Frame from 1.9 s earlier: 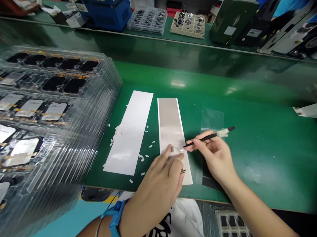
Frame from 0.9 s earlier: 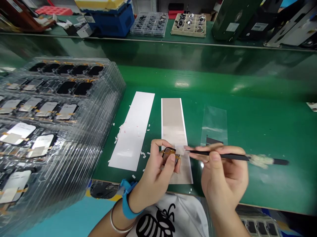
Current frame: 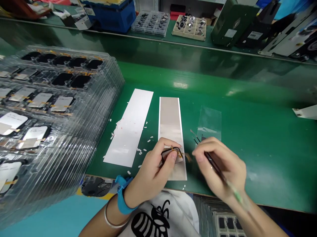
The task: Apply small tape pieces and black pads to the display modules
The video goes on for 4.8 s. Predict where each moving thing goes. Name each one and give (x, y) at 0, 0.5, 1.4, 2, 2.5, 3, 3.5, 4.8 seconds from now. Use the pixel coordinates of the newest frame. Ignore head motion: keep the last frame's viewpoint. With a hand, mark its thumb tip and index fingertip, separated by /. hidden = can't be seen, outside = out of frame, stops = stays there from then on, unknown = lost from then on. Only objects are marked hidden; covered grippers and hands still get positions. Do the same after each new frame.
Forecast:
black tweezers with taped grip: (219, 172) (220, 166) (219, 167) (221, 166) (241, 151) (221, 158) (220, 157) hidden
display module with orange flex cable: (171, 155) (175, 157) (176, 157) (176, 156) (173, 154) (171, 153) (172, 154) (88, 220)
small beige tape piece: hidden hidden hidden hidden (184, 149) (173, 153) (174, 155) hidden
left hand: (176, 152)/(180, 151) (182, 161)/(184, 156) (180, 158)/(183, 153) (181, 157)/(183, 153) (175, 151)/(171, 149) (170, 149)/(173, 147) (171, 147)/(175, 149) (103, 218)/(100, 219)
right hand: (194, 152)/(192, 157) (183, 158)/(183, 162) (182, 156)/(183, 159) (181, 156)/(184, 161) (217, 149)/(223, 148) (201, 153)/(208, 154) (200, 152)/(206, 153) unknown

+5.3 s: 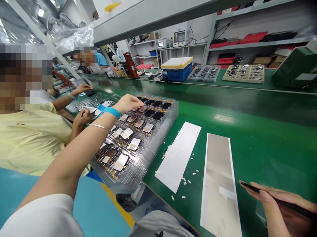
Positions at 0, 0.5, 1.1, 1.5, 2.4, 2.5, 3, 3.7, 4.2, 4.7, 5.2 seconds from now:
black tweezers with taped grip: hidden (292, 211) (269, 210) (216, 200) (219, 167) (223, 169) (222, 174) (248, 172) (263, 196) (298, 217) (272, 219)
display module with orange flex cable: (142, 108) (139, 108) (135, 108) stops
display module with orange flex cable: (150, 113) (160, 134) (189, 195) (196, 171) (190, 170) (191, 170) (192, 172) (196, 172) (215, 213) (207, 183) (206, 181)
small beige tape piece: hidden hidden hidden hidden hidden hidden hidden hidden (216, 185) (229, 187) (209, 182)
left hand: (146, 105)/(142, 107) (153, 113)/(150, 112) (188, 186)/(193, 188) (201, 170)/(204, 172) (193, 165)/(192, 169) (193, 165)/(191, 170) (195, 169)/(193, 171) (199, 172)/(198, 175) (213, 214)/(222, 216) (211, 180)/(208, 182) (206, 175)/(209, 177)

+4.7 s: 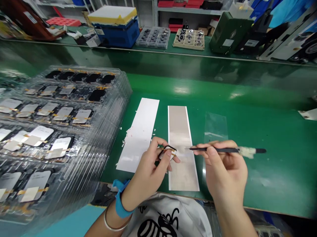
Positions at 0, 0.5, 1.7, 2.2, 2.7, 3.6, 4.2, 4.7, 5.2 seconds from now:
black tweezers with taped grip: (227, 150) (213, 160) (267, 137) hidden hidden (255, 136) (264, 182) (255, 182) (253, 181)
display module with orange flex cable: (168, 153) (167, 152) (173, 156) hidden hidden (209, 169) (189, 155) (188, 152) (188, 151)
small beige tape piece: (184, 149) (169, 152) hidden hidden hidden hidden hidden hidden hidden
left hand: (170, 148)/(169, 151) (166, 146)/(168, 147) (174, 155)/(177, 158) (220, 176)/(215, 170) (216, 176)/(213, 174) (213, 170)/(215, 169) (189, 155)/(199, 140) (193, 157)/(198, 137) (189, 155)/(196, 137)
right hand: (207, 146)/(213, 147) (192, 153)/(200, 155) (234, 133)/(239, 136) unknown

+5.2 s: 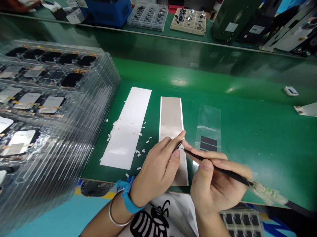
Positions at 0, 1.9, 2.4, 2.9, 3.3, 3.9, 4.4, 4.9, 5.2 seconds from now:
black tweezers with taped grip: (245, 181) hidden (216, 170) (277, 153) (262, 140) (258, 140) (262, 141) (241, 159) (257, 184)
display module with orange flex cable: (11, 72) hidden (19, 73) (119, 129) (211, 180) (209, 172) (207, 166) (196, 154) (181, 160)
display module with orange flex cable: (178, 146) (27, 64) (51, 75) stops
left hand: (178, 150)/(188, 131) (24, 76)/(39, 71) (12, 83)/(21, 76) unknown

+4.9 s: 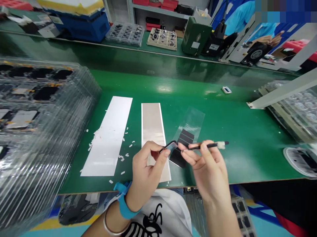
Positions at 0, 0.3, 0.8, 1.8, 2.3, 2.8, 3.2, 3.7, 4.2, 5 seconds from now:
black tweezers with taped grip: (203, 146) (207, 160) (191, 164) (187, 163) (177, 161) (170, 159) (173, 165) (163, 175) (134, 172) (149, 135)
display module with orange flex cable: (169, 147) (160, 155) (151, 149) (150, 148) (21, 151) outside stops
display module with orange flex cable: (45, 93) (45, 93) (45, 93) (45, 93) (45, 93) (45, 93) (52, 88) (101, 180) (117, 148) (118, 150)
left hand: (166, 149)/(162, 157) (160, 154)/(163, 157) (151, 151)/(157, 131) (151, 149)/(156, 129) outside/(26, 132) outside (57, 89)/(39, 90) (93, 182)/(102, 176) (123, 145)/(126, 148) (120, 146)/(121, 148)
right hand: (204, 143)/(205, 146) (189, 154)/(193, 154) (166, 155)/(173, 155) (164, 153)/(170, 154) unknown

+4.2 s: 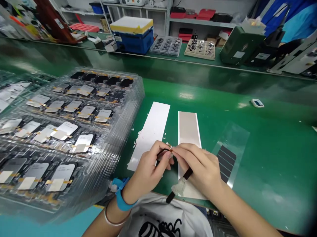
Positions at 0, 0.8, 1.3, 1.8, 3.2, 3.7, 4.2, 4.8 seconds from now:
black tweezers with taped grip: (182, 182) (194, 146) (195, 146) (192, 154) (222, 158) (237, 181) (235, 183) (288, 176)
display module with orange flex cable: (165, 153) (164, 155) (164, 153) (164, 154) (188, 181) (182, 165) (183, 166) (186, 168)
small beige tape piece: hidden hidden hidden hidden (187, 159) (185, 165) (184, 166) hidden
left hand: (169, 152)/(170, 154) (168, 152)/(166, 154) (169, 152)/(166, 151) (168, 151)/(167, 151) (186, 182)/(193, 178) (179, 159)/(182, 159) (181, 160)/(183, 161) (193, 166)/(189, 165)
right hand: (178, 153)/(173, 150) (171, 147)/(171, 152) (170, 149)/(170, 156) (170, 149)/(170, 155) (208, 153)/(207, 156) (211, 171)/(222, 175) (208, 170)/(219, 175) (256, 159)/(271, 163)

